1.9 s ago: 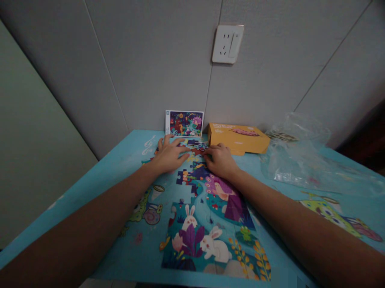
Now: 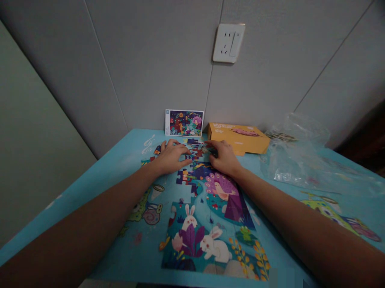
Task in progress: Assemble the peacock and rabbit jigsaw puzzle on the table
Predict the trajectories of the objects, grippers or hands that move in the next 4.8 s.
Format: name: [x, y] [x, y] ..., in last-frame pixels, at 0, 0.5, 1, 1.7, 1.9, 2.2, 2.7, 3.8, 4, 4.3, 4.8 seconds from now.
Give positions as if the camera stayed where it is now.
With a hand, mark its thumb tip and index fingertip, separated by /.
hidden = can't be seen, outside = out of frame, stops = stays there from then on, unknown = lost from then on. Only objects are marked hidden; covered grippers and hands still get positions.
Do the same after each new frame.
dark purple patterned puzzle piece: [211, 148] [220, 148] [220, 150] [219, 153] [215, 153] [214, 153] [213, 153] [206, 148] [203, 151] stops
red, purple and teal puzzle piece: hidden hidden hidden hidden hidden hidden [183, 148] [192, 144] [192, 148] stops
left hand: [191, 162]/[190, 155] [189, 160]/[191, 145] [194, 160]/[196, 155] [198, 167]/[201, 163] [196, 165]/[198, 162] [194, 161]/[195, 159] [182, 151]/[182, 146] [196, 151]/[188, 145] [198, 155]/[192, 146] stops
right hand: [212, 157]/[206, 144] [217, 151]/[217, 144] [204, 155]/[205, 156] [215, 157]/[220, 151] [214, 157]/[218, 151] [215, 157]/[217, 151] [213, 158]/[215, 150] [202, 159]/[204, 136] [200, 162]/[200, 142] stops

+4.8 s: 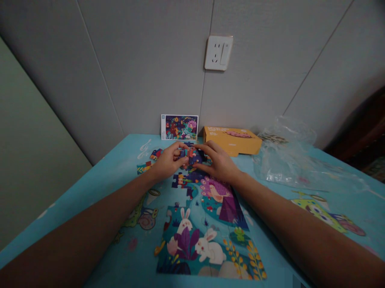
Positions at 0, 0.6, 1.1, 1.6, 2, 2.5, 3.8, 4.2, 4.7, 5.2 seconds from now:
dark purple patterned puzzle piece: [198, 156] [197, 156] [198, 153] [196, 156] [226, 140] hidden hidden hidden hidden hidden
red, purple and teal puzzle piece: [187, 154] [187, 155] [185, 153] [186, 155] [183, 148] [182, 148] [186, 153] stops
orange and blue puzzle piece: hidden hidden hidden hidden [211, 159] [210, 158] [201, 152] [199, 157] [201, 156] [204, 153]
left hand: [190, 159]/[188, 151] [190, 159]/[185, 152] [185, 151]/[183, 149] [191, 159]/[190, 151] [184, 151]/[181, 145] [182, 151]/[180, 144] [186, 155]/[185, 148] [189, 156]/[187, 150] [187, 158]/[189, 149] [185, 155]/[185, 147]
right hand: [195, 165]/[193, 147] [195, 165]/[194, 147] [196, 163]/[196, 145] [194, 167]/[193, 145] [222, 141]/[220, 139] [205, 160]/[213, 158] [201, 153]/[206, 149] [197, 156]/[202, 158] [200, 153]/[205, 156] [206, 151]/[212, 152]

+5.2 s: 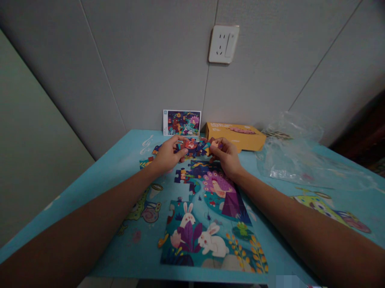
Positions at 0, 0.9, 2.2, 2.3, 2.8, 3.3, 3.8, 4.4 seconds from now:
orange and blue puzzle piece: [208, 148] [205, 147] [202, 152] [202, 152] [216, 145] hidden hidden hidden
crimson and teal puzzle piece: hidden hidden hidden hidden [163, 150] [163, 150] [164, 150] [168, 144]
left hand: [188, 151]/[188, 142] [191, 153]/[188, 149] [193, 152]/[195, 147] [193, 151]/[195, 143] [152, 139]/[157, 133] [154, 142]/[153, 140] [167, 153]/[160, 148] [172, 149]/[170, 135]
right hand: [209, 146]/[215, 147] [209, 144]/[210, 147] [199, 154]/[203, 151] [199, 154]/[202, 149] [220, 146]/[214, 139] [223, 152]/[217, 150] [218, 145]/[218, 147] [197, 158]/[197, 151]

